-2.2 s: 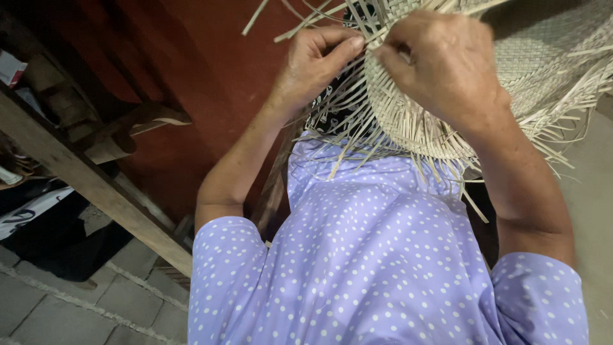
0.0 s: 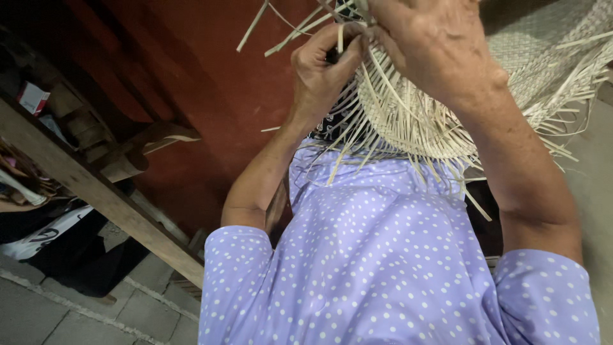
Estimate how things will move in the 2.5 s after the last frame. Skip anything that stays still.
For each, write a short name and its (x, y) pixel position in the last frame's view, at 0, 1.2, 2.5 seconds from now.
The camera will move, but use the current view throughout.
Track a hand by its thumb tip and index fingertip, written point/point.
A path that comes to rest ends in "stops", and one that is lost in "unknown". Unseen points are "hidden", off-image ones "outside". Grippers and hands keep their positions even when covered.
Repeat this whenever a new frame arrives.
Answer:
left hand: (363, 43)/(366, 37) (355, 33)/(351, 32) (357, 41)/(361, 50)

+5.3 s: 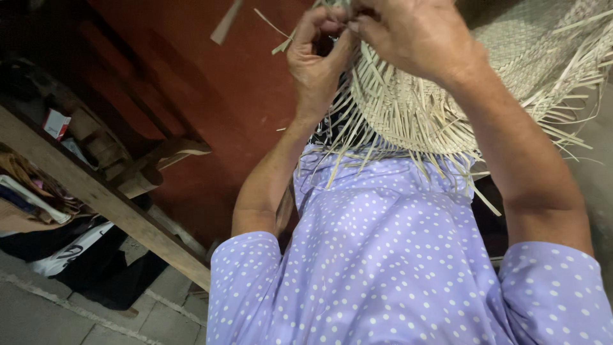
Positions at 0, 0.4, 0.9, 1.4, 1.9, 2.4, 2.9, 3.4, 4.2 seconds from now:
partly woven straw hat: (484, 53) (468, 49) (469, 51) (479, 49) (446, 55) (473, 59) (507, 31) (482, 30) (470, 34)
left hand: (356, 28)/(343, 18) (344, 26)/(341, 18) (351, 37)/(345, 45) (336, 38)/(336, 48) (325, 94)/(330, 95) (337, 82)/(340, 87) (340, 87)/(348, 81) (331, 77)/(337, 71) (341, 63)/(339, 59)
right hand: (362, 22)/(364, 20) (320, 91)/(311, 107) (278, 202)/(245, 202) unknown

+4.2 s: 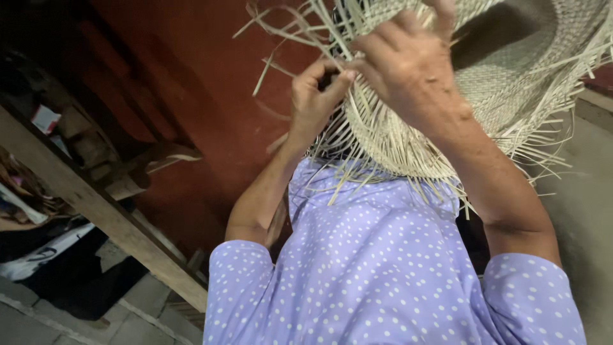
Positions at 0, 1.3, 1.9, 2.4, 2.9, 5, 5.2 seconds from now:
partly woven straw hat: (474, 62) (476, 76) (471, 77) (484, 81) (482, 84) (493, 77) (490, 78)
left hand: (353, 77)/(352, 73) (365, 64)/(357, 51) (361, 62)/(359, 70) (348, 61)/(356, 69) (361, 62)/(362, 74) (378, 45)/(379, 35) (366, 51)/(370, 46)
right hand: (345, 56)/(359, 49) (353, 94)/(344, 102) (341, 91)/(373, 88) unknown

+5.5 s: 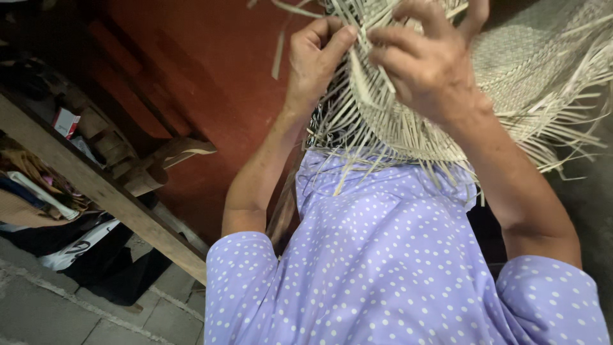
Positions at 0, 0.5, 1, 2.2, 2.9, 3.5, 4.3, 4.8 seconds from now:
partly woven straw hat: (488, 53) (449, 62) (450, 62) (462, 68) (477, 64) (466, 68) (476, 68) (476, 65)
left hand: (353, 29)/(351, 37) (330, 91)/(328, 102) (341, 79)/(341, 83) (343, 70)/(332, 61) (350, 70)/(323, 46) (325, 51)/(328, 61) (341, 59)/(344, 72) (345, 61)/(350, 67)
right hand: (359, 52)/(371, 56) (353, 125)/(343, 116) (358, 108)/(352, 108) (351, 57)/(344, 51) (358, 63)/(350, 61) (326, 85)/(338, 56) (358, 32)/(370, 36) (360, 50)/(365, 52)

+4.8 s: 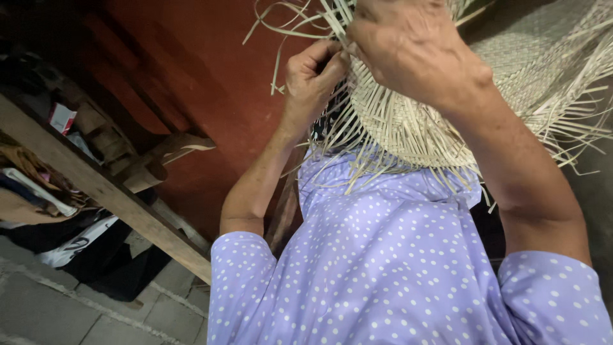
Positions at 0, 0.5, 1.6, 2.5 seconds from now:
left hand: (350, 53)/(355, 59) (352, 56)/(348, 61) (357, 41)/(358, 32) (361, 36)/(357, 31)

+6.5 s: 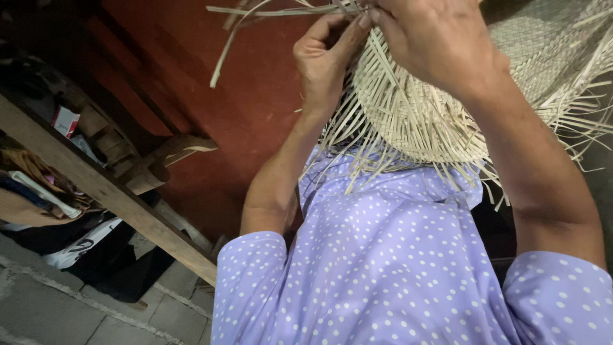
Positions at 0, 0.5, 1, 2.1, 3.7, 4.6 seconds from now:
partly woven straw hat: (503, 58) (494, 62) (500, 62) (467, 60) (481, 65) (485, 59)
left hand: (366, 24)/(363, 16) (364, 23)/(346, 15) (338, 6)/(352, 16) (340, 76)/(349, 74) (352, 53)/(354, 51) (349, 50)/(347, 39)

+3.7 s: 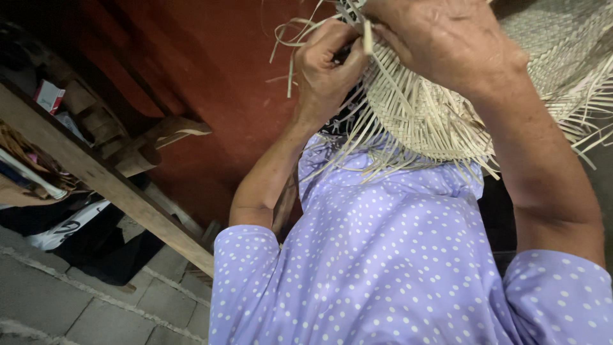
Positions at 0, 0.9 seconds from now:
left hand: (366, 38)/(368, 37) (363, 35)/(360, 24)
right hand: (377, 29)/(376, 15) (376, 11)/(371, 10)

